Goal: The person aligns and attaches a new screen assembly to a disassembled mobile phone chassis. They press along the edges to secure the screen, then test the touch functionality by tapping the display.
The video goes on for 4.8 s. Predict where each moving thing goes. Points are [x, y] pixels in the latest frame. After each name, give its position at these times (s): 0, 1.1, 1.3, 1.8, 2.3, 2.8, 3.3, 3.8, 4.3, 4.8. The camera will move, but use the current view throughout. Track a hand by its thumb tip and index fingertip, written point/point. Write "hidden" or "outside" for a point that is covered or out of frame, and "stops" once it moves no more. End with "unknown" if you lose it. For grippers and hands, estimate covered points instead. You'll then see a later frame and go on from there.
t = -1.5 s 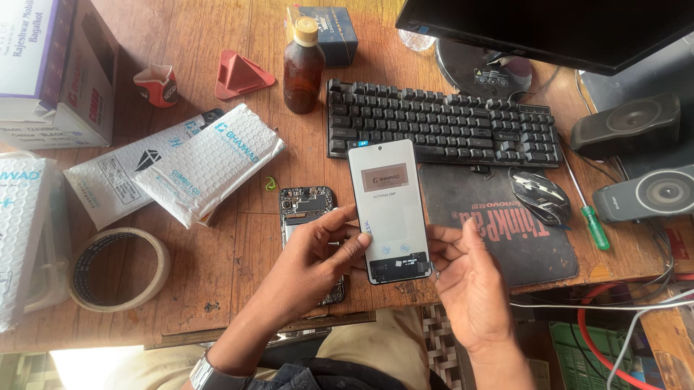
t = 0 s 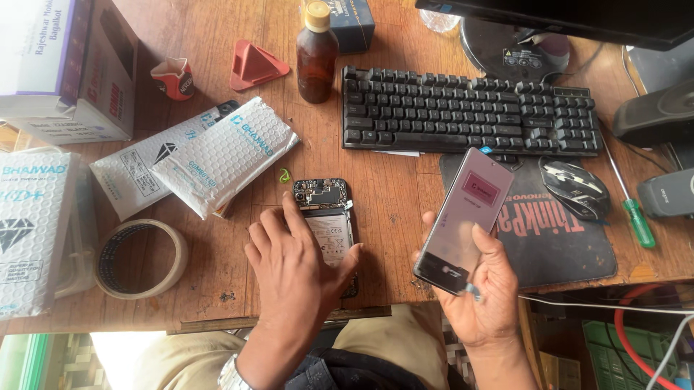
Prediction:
replacement phone screen assembly: [464, 221] [457, 241] [442, 232] [436, 238] [405, 236] [398, 240] [395, 245] [405, 241] [405, 246] [415, 243]
open phone chassis with battery: [326, 234] [328, 234] [331, 229] [356, 224] [360, 238] [356, 240] [356, 245] [363, 243] [366, 248] [383, 247]
left hand: [359, 250]/[282, 189] [349, 260]/[284, 184] [345, 234]/[304, 191] [314, 213]/[369, 215] [327, 234]/[370, 225] [333, 239]/[376, 217] [339, 248]/[379, 216] [340, 248]/[377, 213] [345, 253]/[375, 214] [372, 258]/[391, 217]
right hand: [482, 227]/[458, 204] [488, 240]/[450, 213] [453, 244]/[458, 204] [448, 250]/[470, 192] [413, 250]/[441, 181] [402, 254]/[430, 186] [400, 258]/[430, 186] [408, 252]/[434, 184] [417, 247]/[426, 198] [432, 236]/[424, 214]

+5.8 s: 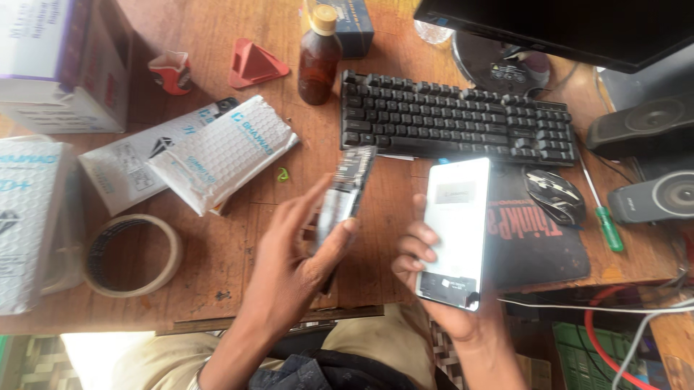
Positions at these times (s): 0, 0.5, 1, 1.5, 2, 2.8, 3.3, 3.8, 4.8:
replacement phone screen assembly: [453, 232] [437, 229] [431, 236] [428, 236] [429, 233] [437, 231] [457, 231] [466, 230] [407, 212]
open phone chassis with battery: [343, 214] [305, 216] [308, 218] [310, 217] [309, 218] [313, 216] [312, 201] [332, 212] [355, 214]
left hand: [347, 231]/[327, 182] [328, 235]/[295, 187] [333, 241]/[296, 191] [336, 240]/[296, 191] [335, 242]/[288, 186] [337, 231]/[274, 175] [253, 190]/[342, 191] [281, 197]/[362, 197] [318, 208]/[361, 216]
right hand: [460, 213]/[420, 204] [436, 209]/[396, 197] [431, 217]/[384, 209] [428, 218]/[382, 212] [429, 215]/[387, 205] [432, 217]/[398, 203] [444, 221]/[421, 206] [464, 228]/[441, 206] [423, 205]/[421, 195]

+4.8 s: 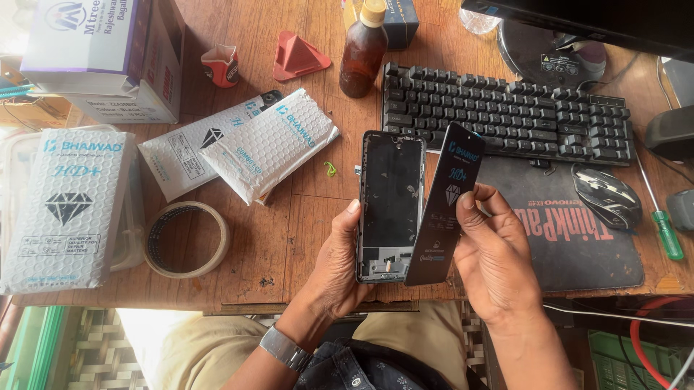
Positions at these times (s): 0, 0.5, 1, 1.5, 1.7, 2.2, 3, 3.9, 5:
replacement phone screen assembly: [446, 206] [424, 210] [427, 210] [423, 212] [420, 216] [417, 221] [415, 226] hidden hidden
open phone chassis with battery: [390, 206] [386, 208] [390, 209] [394, 209] [393, 213] [387, 219] [393, 225] [423, 235] [370, 202]
left hand: [353, 199]/[395, 209] [365, 201]/[399, 191] [368, 202]/[396, 180] [376, 206]/[402, 183] [379, 211]/[403, 183] [383, 221]/[403, 192] [390, 233]/[406, 198] [418, 249]/[421, 199] [370, 214]/[363, 194]
right hand: [463, 200]/[461, 189] [444, 206]/[443, 192] [447, 205]/[444, 192] [442, 206]/[440, 191] [441, 206]/[436, 196] [437, 212]/[436, 199] [420, 220]/[440, 200] [458, 220]/[438, 211] [409, 282]/[419, 243]

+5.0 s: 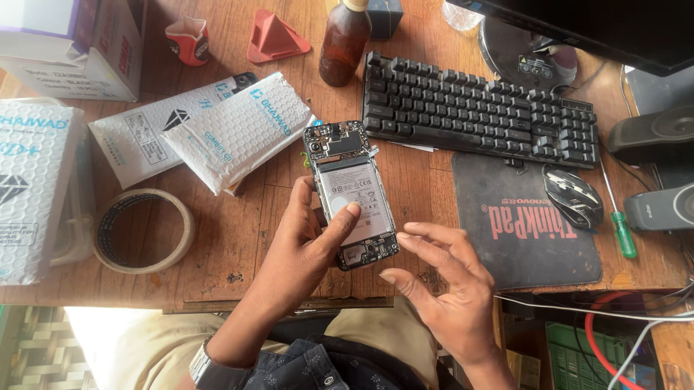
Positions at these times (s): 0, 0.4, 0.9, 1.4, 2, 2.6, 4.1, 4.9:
open phone chassis with battery: [350, 195] [351, 199] [351, 205] [353, 209] [356, 203] [344, 199] [350, 211] [350, 200]
left hand: [350, 208]/[343, 186] [354, 209]/[343, 193] [356, 212]/[343, 203] [356, 214]/[343, 204] [361, 215]/[348, 197] [350, 210]/[335, 195] [357, 219]/[342, 202] [358, 213]/[345, 198]
right hand: [386, 279]/[399, 240] [386, 268]/[393, 244] [389, 263]/[386, 245] [397, 263]/[385, 249] [391, 266]/[391, 248] [393, 267]/[394, 241] [384, 267]/[386, 254] [385, 271]/[395, 248]

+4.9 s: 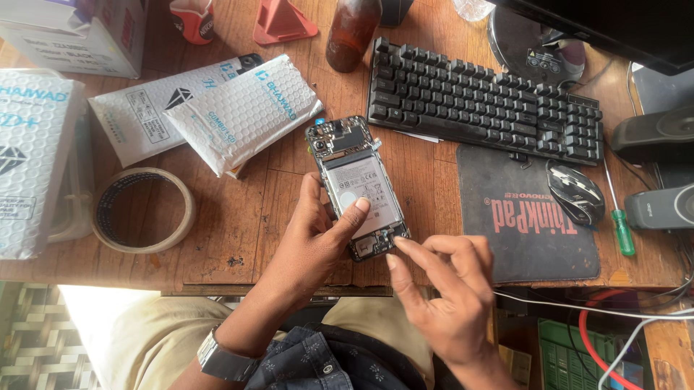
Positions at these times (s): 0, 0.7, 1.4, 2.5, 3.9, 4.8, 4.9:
left hand: [364, 201]/[351, 186] [364, 199]/[349, 181] [367, 220]/[342, 181] [367, 227]/[345, 189] [371, 228]/[351, 185] stops
right hand: [389, 261]/[401, 237] [374, 267]/[386, 236] [383, 263]/[393, 233] [399, 259]/[384, 238] [393, 260]/[392, 238] [404, 266]/[388, 244] [403, 263]/[387, 244]

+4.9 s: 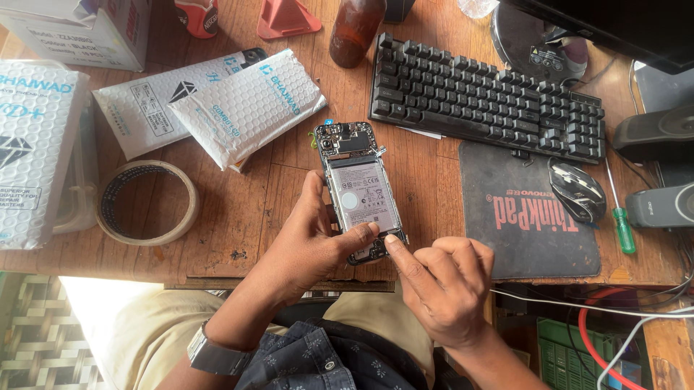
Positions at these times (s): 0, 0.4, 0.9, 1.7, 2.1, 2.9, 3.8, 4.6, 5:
right hand: [406, 259]/[391, 239] [397, 258]/[386, 241] [394, 255]/[395, 233] [391, 257]/[400, 235] [391, 256]/[392, 238] [391, 256]/[389, 235] [395, 254]/[389, 237] [393, 261]/[430, 241] [379, 276]/[391, 246]

